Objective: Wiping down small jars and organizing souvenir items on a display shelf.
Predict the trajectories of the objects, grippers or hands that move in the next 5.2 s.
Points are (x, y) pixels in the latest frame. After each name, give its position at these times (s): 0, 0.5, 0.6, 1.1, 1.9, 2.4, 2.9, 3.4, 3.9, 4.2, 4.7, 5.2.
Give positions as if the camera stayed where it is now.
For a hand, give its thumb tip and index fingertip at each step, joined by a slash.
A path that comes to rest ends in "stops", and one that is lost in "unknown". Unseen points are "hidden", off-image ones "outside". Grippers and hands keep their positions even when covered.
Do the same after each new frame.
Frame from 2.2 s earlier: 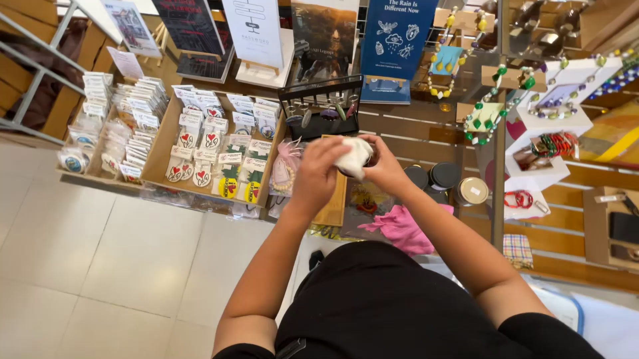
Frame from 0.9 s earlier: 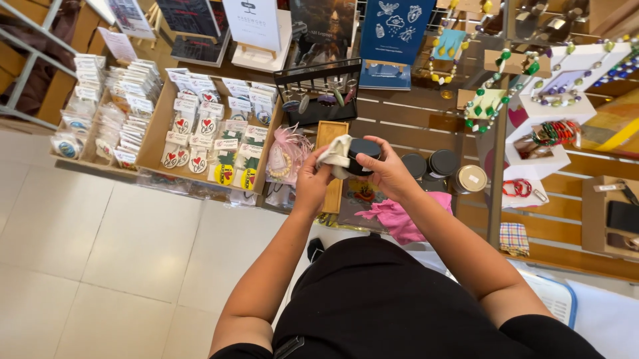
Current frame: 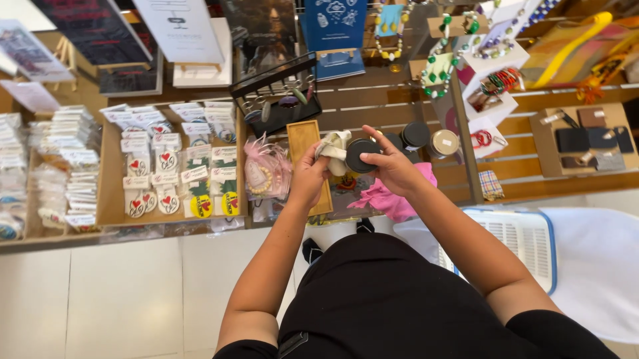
white wiping cloth: (333, 150) (359, 143) (362, 141) (348, 142) (310, 152) (295, 156) (295, 188) (287, 216) (302, 195) (322, 150) (360, 136) (384, 99)
small jar with black lid: (362, 156) (390, 155) (387, 155) (375, 167) (361, 164) stops
rectangular wooden tray: (309, 167) (309, 167) (309, 167) (309, 167) (309, 167) (309, 167) (309, 167) (302, 167) (328, 155) (345, 136) (348, 125) (348, 129)
left hand: (330, 154)/(329, 141) (356, 147)/(356, 136) (362, 146)/(363, 136) (345, 146)/(344, 137) (307, 156)/(305, 148) (291, 160)/(291, 150) (291, 191)/(293, 181) (284, 220)/(288, 211) (298, 200)/(299, 191) (321, 157)/(318, 149) (352, 148)/(358, 138) (374, 111)/(381, 99)
right hand: (360, 156)/(363, 124) (397, 150)/(393, 130) (395, 149)/(390, 137) (383, 158)/(375, 152) (370, 163)/(370, 149) (371, 164)/(374, 149) (335, 132)/(335, 127) (303, 123)/(302, 119) (351, 116)/(351, 115) (378, 105)/(378, 106) (388, 103)/(389, 104) (393, 105)/(394, 105)

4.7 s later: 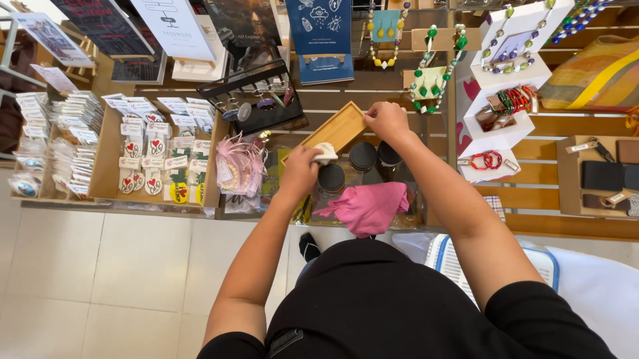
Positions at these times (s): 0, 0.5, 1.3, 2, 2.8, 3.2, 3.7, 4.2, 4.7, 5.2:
white wiping cloth: (324, 153) (354, 117) (311, 139) (276, 169) (257, 143) (316, 157) (242, 132) (251, 133) (271, 150) (307, 148)
rectangular wooden tray: (327, 136) (321, 141) (328, 139) (327, 144) (336, 139) (325, 138) (328, 140) (326, 126) (347, 123) (345, 134)
left hand: (315, 163)/(322, 154) (341, 128)/(350, 117) (298, 151)/(308, 137) (279, 179)/(274, 165) (251, 156)/(250, 140) (315, 167)/(327, 161) (244, 143)/(242, 134) (265, 144)/(255, 132) (268, 156)/(273, 144) (305, 157)/(307, 133)
right hand: (367, 118)/(370, 119) (369, 121)/(373, 122) (369, 122)/(370, 115) (357, 123)/(368, 121) (380, 132)/(382, 131) (374, 137)/(373, 138) (386, 127)/(375, 129) (380, 117)/(374, 115) (318, 155)/(326, 148) (347, 173)/(348, 158)

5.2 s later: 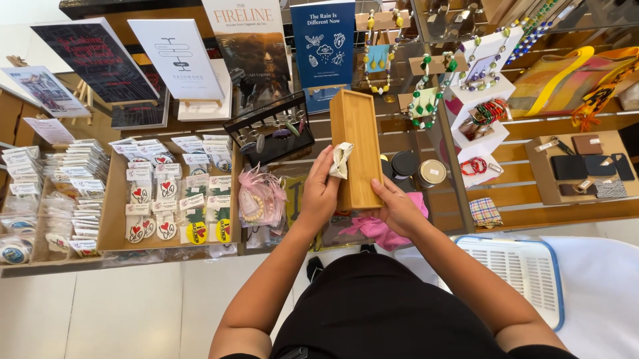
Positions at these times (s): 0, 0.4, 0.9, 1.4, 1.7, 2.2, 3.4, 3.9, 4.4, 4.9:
white wiping cloth: (340, 161) (321, 128) (312, 138) (296, 149) (305, 159) (337, 160) (281, 165) (291, 161) (305, 165) (311, 154)
rectangular wooden tray: (356, 150) (372, 179) (378, 170) (367, 145) (377, 149) (369, 165) (344, 150) (341, 141) (343, 147) (345, 147)
left hand: (340, 169)/(339, 146) (323, 140)/(323, 125) (326, 148)/(318, 139) (316, 153)/(302, 146) (324, 165)/(308, 156) (341, 165)/(343, 155) (293, 161)/(283, 160) (302, 155)/(291, 156) (317, 163)/(304, 164) (318, 160)/(304, 153)
right hand: (373, 182)/(369, 170) (405, 206)/(400, 189) (428, 170)/(419, 158) (387, 171)/(380, 162) (382, 159)/(382, 155) (387, 163)/(382, 151) (391, 129)/(398, 109) (387, 117)/(382, 114) (384, 119)/(378, 121) (384, 123)/(378, 123)

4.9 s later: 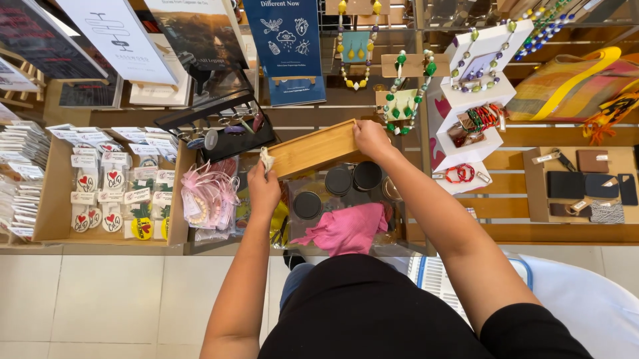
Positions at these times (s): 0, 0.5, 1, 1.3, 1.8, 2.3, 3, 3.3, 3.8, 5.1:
white wiping cloth: (267, 160) (290, 162) (303, 161) (296, 171) (306, 186) (280, 184) (313, 187) (308, 175) (300, 176) (279, 179)
small jar with black lid: (366, 176) (365, 180) (358, 175) (359, 171) (322, 192) (314, 191) (331, 159) (336, 169) (321, 181) (310, 183)
left hand: (272, 167)/(262, 156) (287, 170)/(280, 146) (296, 166)/(295, 146) (296, 177)/(293, 165) (292, 186)/(310, 183) (265, 181)/(286, 179) (303, 194)/(325, 192) (305, 189)/(302, 169) (300, 189)/(299, 171) (284, 188)/(280, 177)
right hand: (355, 126)/(351, 125) (366, 184)/(365, 156) (358, 192)/(357, 157) (354, 189)/(364, 152) (295, 206)/(312, 164) (297, 197)/(315, 171) (330, 164)/(337, 150) (334, 178)/(340, 148) (322, 199)/(324, 159) (294, 211)/(316, 175)

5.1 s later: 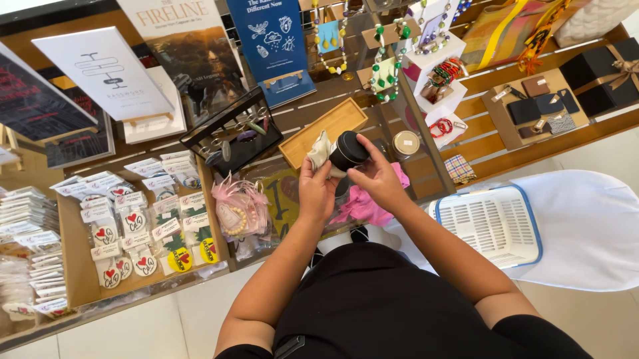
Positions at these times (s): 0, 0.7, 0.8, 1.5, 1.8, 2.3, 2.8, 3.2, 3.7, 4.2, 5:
white wiping cloth: (321, 153) (342, 139) (342, 136) (316, 124) (320, 126) (321, 137) (303, 147) (310, 151) (351, 156) (336, 140) (328, 151)
small jar with black lid: (348, 151) (363, 133) (360, 128) (344, 105) stops
left hand: (328, 159)/(321, 151) (348, 143)/(342, 134) (348, 140)/(341, 131) (313, 131)/(307, 121) (322, 132)/(313, 123) (321, 140)/(314, 131) (306, 151)/(297, 140) (307, 160)/(304, 145) (344, 161)/(358, 160) (319, 147)/(333, 134) (332, 166)/(318, 149)
right hand: (348, 175)/(358, 137) (366, 152)/(365, 108) (363, 145)/(362, 103) (357, 114)/(346, 84) (360, 109)/(346, 82) (374, 109)/(366, 75) (367, 170)/(357, 135) (353, 169)/(359, 136) (349, 173)/(359, 138) (348, 175)/(350, 136) (363, 147)/(356, 126)

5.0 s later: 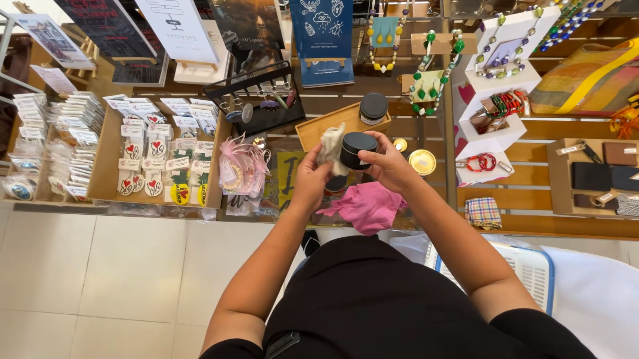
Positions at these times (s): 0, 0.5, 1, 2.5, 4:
white wiping cloth: (332, 148) (344, 150) (329, 148) (320, 146) (325, 119)
small jar with black lid: (358, 151) (375, 146) (357, 152) (327, 149) (344, 117)
left hand: (330, 163)/(323, 143) (333, 161)/(340, 139) (318, 161)/(324, 139) (321, 167)/(324, 143) (318, 132)/(321, 110)
right hand: (359, 153)/(363, 130) (369, 146)/(379, 126) (369, 140)/(362, 130) (316, 164)/(339, 132) (344, 130)/(347, 101)

